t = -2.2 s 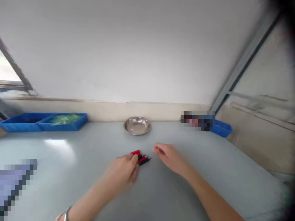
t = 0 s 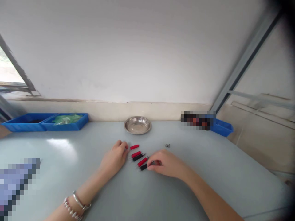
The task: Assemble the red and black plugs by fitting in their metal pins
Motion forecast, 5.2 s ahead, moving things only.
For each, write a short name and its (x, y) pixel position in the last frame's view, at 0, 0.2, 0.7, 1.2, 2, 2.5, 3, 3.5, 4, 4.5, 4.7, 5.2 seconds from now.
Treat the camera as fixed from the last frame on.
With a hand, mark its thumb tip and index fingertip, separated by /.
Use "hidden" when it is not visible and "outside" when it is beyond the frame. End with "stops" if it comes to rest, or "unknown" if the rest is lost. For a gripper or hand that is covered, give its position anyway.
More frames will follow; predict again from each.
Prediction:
clear pen with red grip: (134, 147) (135, 145) (138, 145) (139, 145) (144, 148) (157, 167) (152, 160) (147, 152) stops
clear pen with black grip: (144, 166) (143, 166) (143, 163) stops
small silver metal tip: hidden hidden hidden hidden hidden hidden (158, 143) (154, 147) stops
left hand: (127, 149)/(127, 151) (127, 147)/(128, 149) (130, 147)/(131, 149) (131, 148)/(132, 150) (136, 152)/(137, 155) (146, 168)/(148, 172) (142, 163)/(142, 168) (139, 157)/(140, 161) stops
right hand: (150, 168)/(148, 170) (150, 168)/(147, 169) (150, 167)/(146, 166) (154, 154)/(153, 156) (168, 146)/(167, 146) (165, 143)/(165, 145) (158, 142)/(159, 146) (153, 144)/(156, 149) (154, 143)/(157, 149) (154, 145)/(155, 149) stops

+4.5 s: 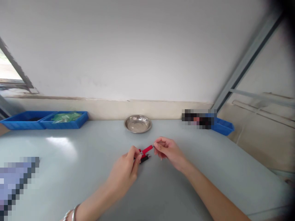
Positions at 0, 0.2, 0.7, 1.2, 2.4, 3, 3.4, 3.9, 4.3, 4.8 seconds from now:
left hand: (141, 156)/(140, 161) (141, 156)/(140, 161) (141, 155)/(140, 160) (140, 152)/(139, 159) (138, 149)/(136, 160) (138, 151)/(137, 154) (138, 151)/(137, 155) stops
right hand: (154, 143)/(156, 148) (154, 143)/(156, 147) (153, 144)/(155, 148) (152, 149)/(151, 147) (151, 148)/(154, 157) (152, 146)/(159, 158) (151, 148)/(156, 157) (152, 147)/(158, 159) (151, 149)/(152, 153) (152, 149)/(158, 158)

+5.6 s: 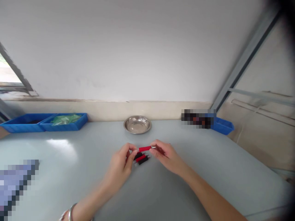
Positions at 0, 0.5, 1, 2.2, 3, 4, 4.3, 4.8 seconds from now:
clear pen with red grip: (145, 149) (145, 152) (145, 150) (144, 150) (150, 169) (146, 164) stops
small silver metal tip: (153, 147) (154, 148) (154, 150) (153, 150) (157, 168) (152, 160) stops
left hand: (137, 152)/(136, 155) (136, 152)/(136, 157) (135, 152)/(136, 154) (136, 150)/(135, 158) (141, 171)/(142, 172) (139, 166)/(137, 165) (128, 154)/(128, 154) (127, 154)/(128, 156)
right hand: (151, 150)/(154, 155) (151, 153)/(160, 159) (151, 152)/(160, 158) (150, 153)/(151, 155) (170, 143)/(167, 141) (171, 146)/(170, 145) (162, 146)/(161, 147) (159, 147)/(158, 148)

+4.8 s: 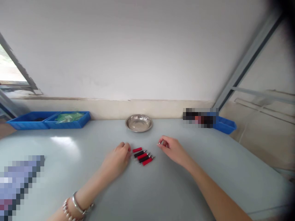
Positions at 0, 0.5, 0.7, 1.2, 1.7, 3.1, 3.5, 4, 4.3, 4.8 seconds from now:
clear pen with red grip: (137, 150) (145, 147) (146, 147) (146, 148) stops
small silver metal tip: (159, 144) (155, 141) (153, 144) (153, 145) (154, 145) (155, 147) stops
left hand: (129, 151)/(129, 154) (138, 151)/(137, 155) (138, 151)/(138, 155) (138, 152)/(139, 157) (142, 152)/(139, 158) (141, 148)/(136, 160) (141, 147)/(135, 161) stops
right hand: (160, 145)/(160, 146) (154, 143)/(155, 144) (153, 145)/(153, 146) (153, 145)/(153, 146) (153, 145)/(153, 146) (152, 149)/(154, 149) (152, 149)/(152, 149) stops

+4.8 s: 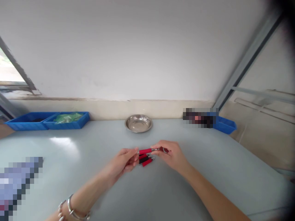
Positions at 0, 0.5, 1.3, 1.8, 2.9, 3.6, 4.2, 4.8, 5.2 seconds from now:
left hand: (140, 147)/(134, 162) (141, 146)/(135, 161) (141, 146)/(131, 160) (139, 146)/(133, 162) (141, 150)/(140, 157) (139, 151)/(139, 154) stops
right hand: (152, 152)/(151, 151) (151, 152)/(151, 152) (152, 154)/(150, 155) (151, 153)/(151, 154) (152, 148)/(156, 156) (152, 148)/(153, 151) (152, 149)/(153, 153) (153, 148)/(155, 154) (153, 149)/(159, 156)

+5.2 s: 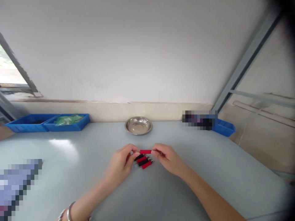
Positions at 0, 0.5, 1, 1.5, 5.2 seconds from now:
clear pen with red grip: (147, 165) (147, 165) (147, 165) (147, 165) (147, 158)
left hand: (138, 153)/(138, 156) (139, 154)/(139, 158) (139, 156)/(140, 160) (137, 155)/(138, 159) (142, 169)/(146, 168)

